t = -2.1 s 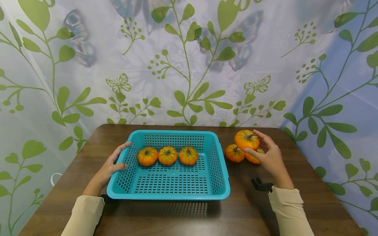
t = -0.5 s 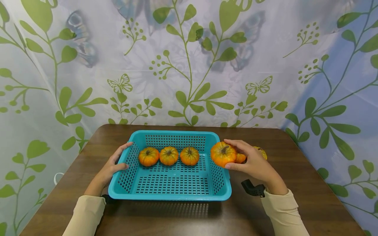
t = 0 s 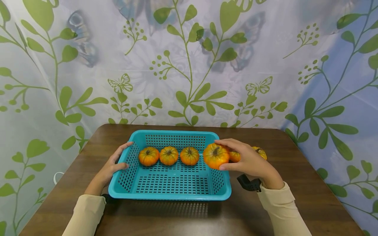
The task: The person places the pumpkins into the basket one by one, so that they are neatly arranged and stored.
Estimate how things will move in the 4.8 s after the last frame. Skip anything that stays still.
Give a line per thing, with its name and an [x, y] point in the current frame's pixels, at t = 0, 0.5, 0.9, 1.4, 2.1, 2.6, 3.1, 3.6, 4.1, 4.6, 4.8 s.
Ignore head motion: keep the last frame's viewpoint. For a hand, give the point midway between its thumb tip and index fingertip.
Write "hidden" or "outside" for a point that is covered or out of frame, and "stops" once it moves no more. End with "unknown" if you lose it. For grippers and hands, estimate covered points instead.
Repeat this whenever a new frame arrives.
small orange pumpkin: [216, 156] [206, 159] [196, 162] [184, 165] [169, 163] [163, 170] [156, 176] [153, 179] [145, 176] stops
right hand: [220, 155] [209, 157] [199, 161] [186, 163] [172, 161] [165, 169] [158, 175] [154, 176] [149, 174] stops

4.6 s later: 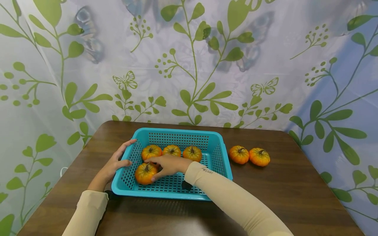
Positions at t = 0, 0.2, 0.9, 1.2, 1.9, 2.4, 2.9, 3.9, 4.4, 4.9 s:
right hand: [150, 171] [151, 170] [157, 160] [160, 152] [170, 139] [180, 134] [193, 134] [225, 140] [235, 146] [241, 149]

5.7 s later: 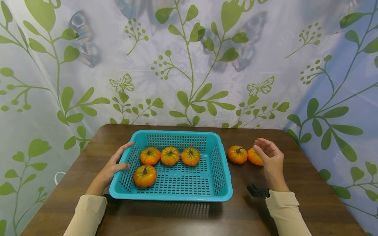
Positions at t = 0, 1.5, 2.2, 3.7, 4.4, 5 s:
small yellow-orange pumpkin: [255, 156] [258, 156] [259, 156] [259, 147] [251, 144] [243, 144]
right hand: [259, 143] [266, 155] [264, 156] [265, 148] [257, 144] [249, 144]

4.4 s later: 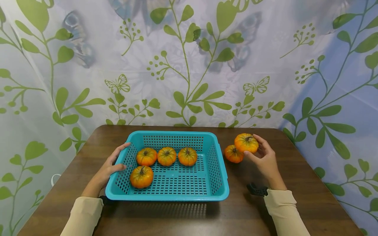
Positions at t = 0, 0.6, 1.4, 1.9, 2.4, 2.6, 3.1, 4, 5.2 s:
small yellow-orange pumpkin: [246, 144] [238, 144] [229, 144] [219, 141] [205, 141] [200, 142] [190, 145] [177, 157] [171, 172]
right hand: [253, 144] [245, 144] [236, 146] [225, 141] [210, 141] [205, 141] [196, 144] [181, 155] [173, 170]

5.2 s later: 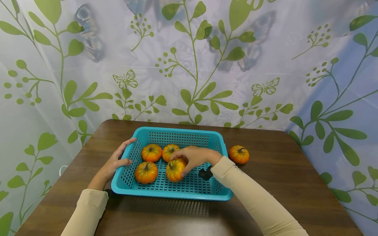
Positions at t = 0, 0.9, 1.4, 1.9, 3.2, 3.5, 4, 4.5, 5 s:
small yellow-orange pumpkin: [176, 170] [172, 174] [169, 173] stops
right hand: [178, 168] [176, 172] [173, 171] [175, 170] [181, 146] [185, 140] [200, 136] [215, 136] [235, 133]

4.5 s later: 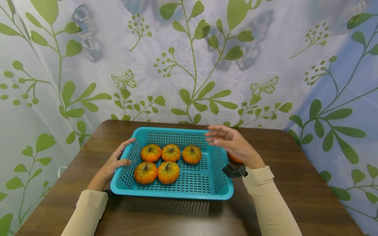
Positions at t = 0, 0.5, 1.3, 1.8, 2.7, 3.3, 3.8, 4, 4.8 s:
small orange pumpkin: [235, 159] [235, 159] [235, 159] [235, 159] [235, 159] [239, 153] [239, 153] [240, 153] [241, 150]
right hand: [214, 135] [234, 132] [253, 134] [256, 141] [252, 149] [246, 153] [244, 154] [245, 154] [247, 151]

